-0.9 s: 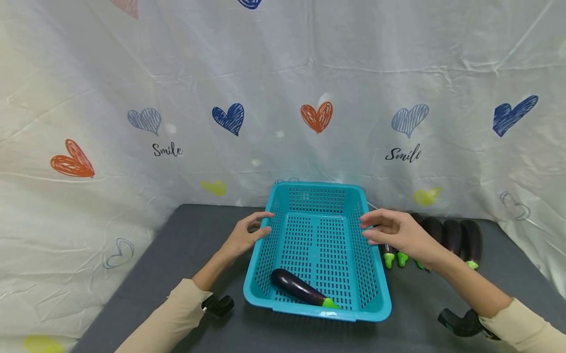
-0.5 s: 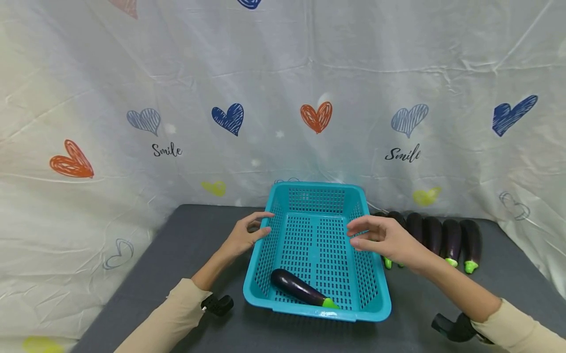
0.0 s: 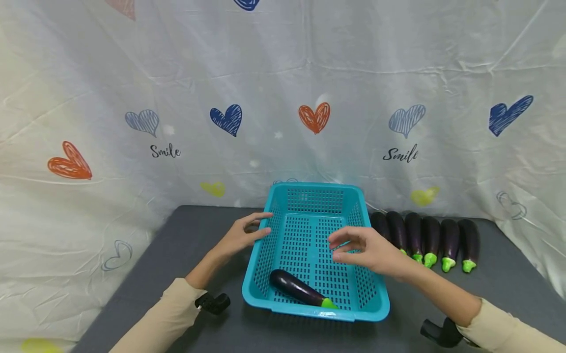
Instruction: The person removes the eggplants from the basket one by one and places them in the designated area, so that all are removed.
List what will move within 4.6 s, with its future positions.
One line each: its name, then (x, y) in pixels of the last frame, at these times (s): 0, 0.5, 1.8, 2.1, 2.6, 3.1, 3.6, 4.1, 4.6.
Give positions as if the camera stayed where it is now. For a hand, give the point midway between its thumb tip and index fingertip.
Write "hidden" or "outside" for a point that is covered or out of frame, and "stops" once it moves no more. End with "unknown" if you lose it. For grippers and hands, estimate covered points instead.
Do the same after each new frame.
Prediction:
purple eggplant with green stem: (301, 289) (301, 289) (299, 289) (297, 283) (296, 273) (298, 264) (304, 258) (308, 254) (313, 248)
right hand: (330, 251) (310, 266) (292, 284) (291, 278) (289, 263) (293, 247) (300, 239) (306, 233) (314, 227)

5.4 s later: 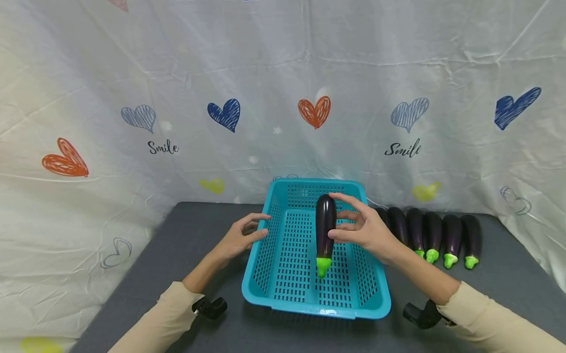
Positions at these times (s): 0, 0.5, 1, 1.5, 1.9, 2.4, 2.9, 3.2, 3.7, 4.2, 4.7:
purple eggplant with green stem: (325, 233) (346, 223) (378, 215) (401, 222) (422, 227) (444, 238) (467, 245) (484, 245) (502, 248) (504, 245) (500, 242)
right hand: (330, 214) (354, 204) (389, 196) (413, 202) (435, 208) (454, 217) (475, 224) (490, 223) (508, 223) (509, 224) (501, 223)

